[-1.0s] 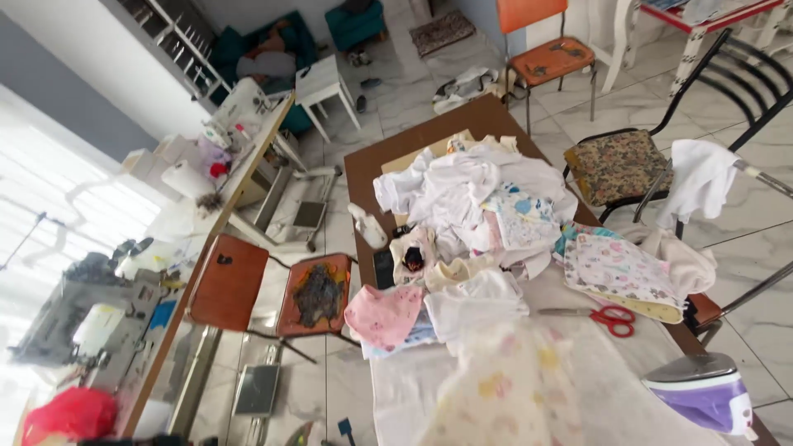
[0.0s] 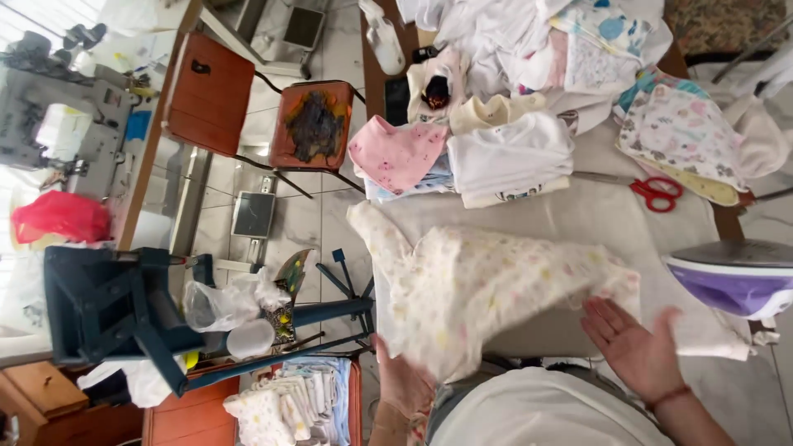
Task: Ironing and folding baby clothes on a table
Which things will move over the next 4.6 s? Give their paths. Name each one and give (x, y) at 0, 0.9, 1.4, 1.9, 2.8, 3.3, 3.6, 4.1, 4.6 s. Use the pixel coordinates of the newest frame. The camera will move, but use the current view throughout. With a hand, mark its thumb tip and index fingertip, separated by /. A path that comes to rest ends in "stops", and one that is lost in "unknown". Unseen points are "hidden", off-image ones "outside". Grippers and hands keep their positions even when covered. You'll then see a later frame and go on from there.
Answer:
cream patterned long-legged baby romper: (477, 285) (446, 304) (493, 239) (490, 285) (486, 282) (480, 281) (484, 277) (496, 283) (475, 275)
purple and white iron: (734, 280) (734, 280) (734, 280) (734, 280) (741, 272) (744, 347) (582, 317) (513, 313) (497, 259)
left hand: (379, 336)/(415, 326) (310, 321)/(324, 292) (323, 311)/(324, 276) (402, 347)/(391, 350) (580, 237)/(575, 211) (615, 218)/(607, 213) (639, 211)/(664, 200) (449, 237)/(436, 226) (424, 229)/(411, 228)
right hand: (665, 308)/(611, 295) (627, 244)/(608, 244) (753, 264)/(731, 261) (631, 323)/(641, 334) (737, 300)/(761, 293) (753, 381)/(773, 375) (577, 342)/(592, 334) (527, 319)/(530, 337) (523, 245)/(516, 267)

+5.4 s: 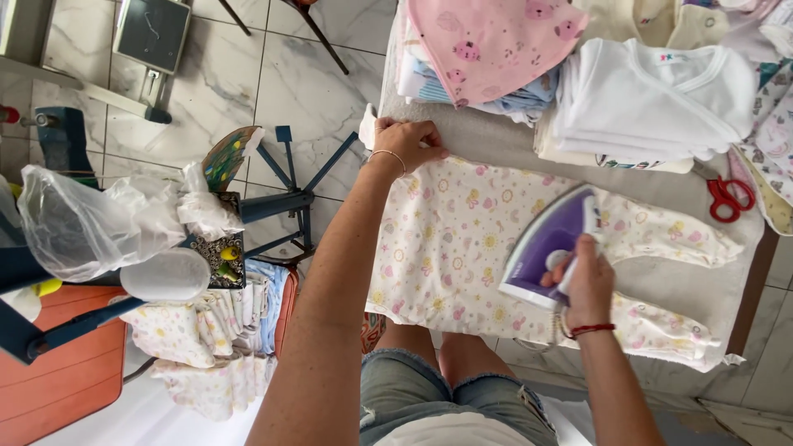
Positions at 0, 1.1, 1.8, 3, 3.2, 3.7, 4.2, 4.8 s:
cream patterned long-legged baby romper: (496, 245) (498, 237) (476, 252) (477, 239) (491, 242) (476, 247) (511, 233) (456, 258)
purple and white iron: (554, 250) (520, 299) (491, 335) (465, 318) (382, 329) (501, 244) (370, 243) (480, 247)
left hand: (445, 157)/(435, 148) (409, 184)/(413, 171) (353, 298)/(345, 299) (339, 302)/(347, 314) (346, 304)/(354, 308) (350, 303)/(355, 305) (333, 302)/(346, 304) (352, 297)/(344, 303)
right hand: (584, 232)/(562, 265) (526, 314)/(546, 303) (501, 353)/(526, 347) (472, 319)/(483, 314) (377, 331)/(411, 346) (509, 224)/(522, 270) (356, 241)/(395, 253) (479, 242)/(506, 262)

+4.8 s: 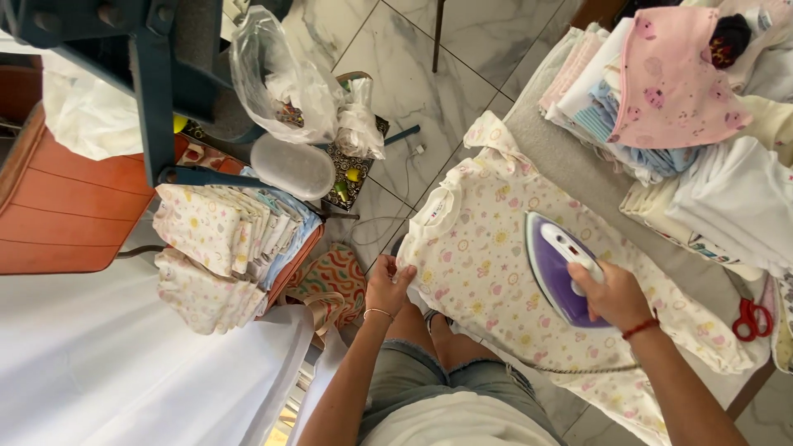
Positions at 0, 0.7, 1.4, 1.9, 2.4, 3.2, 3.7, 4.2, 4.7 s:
cream patterned long-legged baby romper: (527, 273) (534, 278) (547, 268) (574, 281) (568, 292) (566, 293) (568, 296) (555, 290) (551, 291)
purple and white iron: (570, 270) (601, 256) (607, 281) (515, 234) (514, 255) (519, 282) (523, 297) (641, 357) (556, 335)
right hand: (571, 266)/(582, 293) (602, 244)/(620, 287) (611, 267)/(613, 316) (517, 216)/(509, 257) (505, 240)/(504, 291) (500, 266)/(499, 325) (509, 291)/(508, 324) (648, 337)/(619, 376) (538, 329)/(533, 353)

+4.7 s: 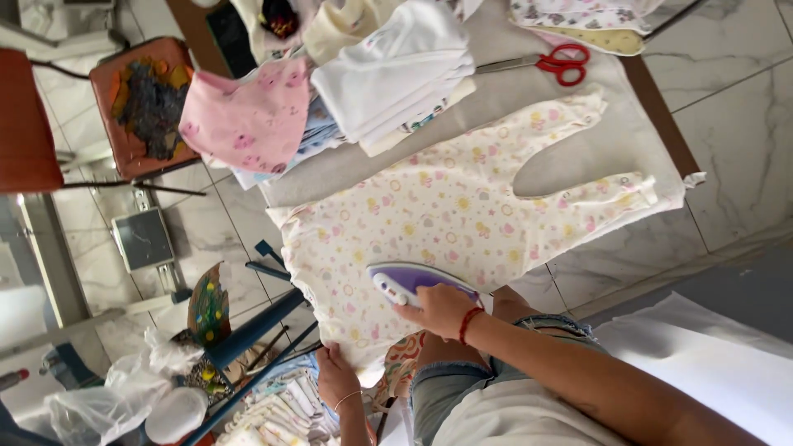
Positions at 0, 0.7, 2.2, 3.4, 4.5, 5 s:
cream patterned long-legged baby romper: (440, 229) (436, 211) (422, 223) (452, 238) (461, 250) (470, 234)
purple and white iron: (421, 289) (490, 289) (493, 237) (512, 176) (513, 178) (547, 121)
left hand: (332, 344)/(334, 355) (592, 197)/(562, 179) (608, 105)/(612, 107) (608, 93)/(599, 86) (605, 78)/(615, 103) (624, 66)/(624, 83)
right hand: (397, 307)/(426, 315) (465, 272)/(470, 301) (464, 224)/(467, 252) (499, 155)/(478, 176) (498, 158)/(477, 177) (542, 104)/(519, 117)

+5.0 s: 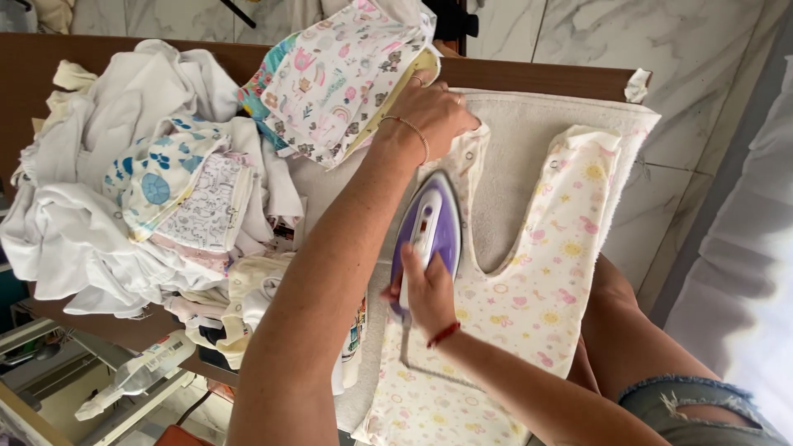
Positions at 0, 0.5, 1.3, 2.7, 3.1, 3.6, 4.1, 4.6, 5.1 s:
cream patterned long-legged baby romper: (489, 341) (460, 374) stops
purple and white iron: (426, 245) (398, 253) (377, 256) (384, 378) outside (402, 433) (397, 378) outside outside
left hand: (432, 120)/(448, 138) (422, 406)/(423, 394) (423, 410)/(400, 393) (414, 423)/(385, 411) outside outside outside outside outside
right hand: (405, 248)/(403, 268) (389, 234)/(379, 280) (388, 228)/(365, 266) (371, 362)/(398, 389) (371, 444)/outside outside/(414, 421) (400, 399)/(419, 367) outside outside

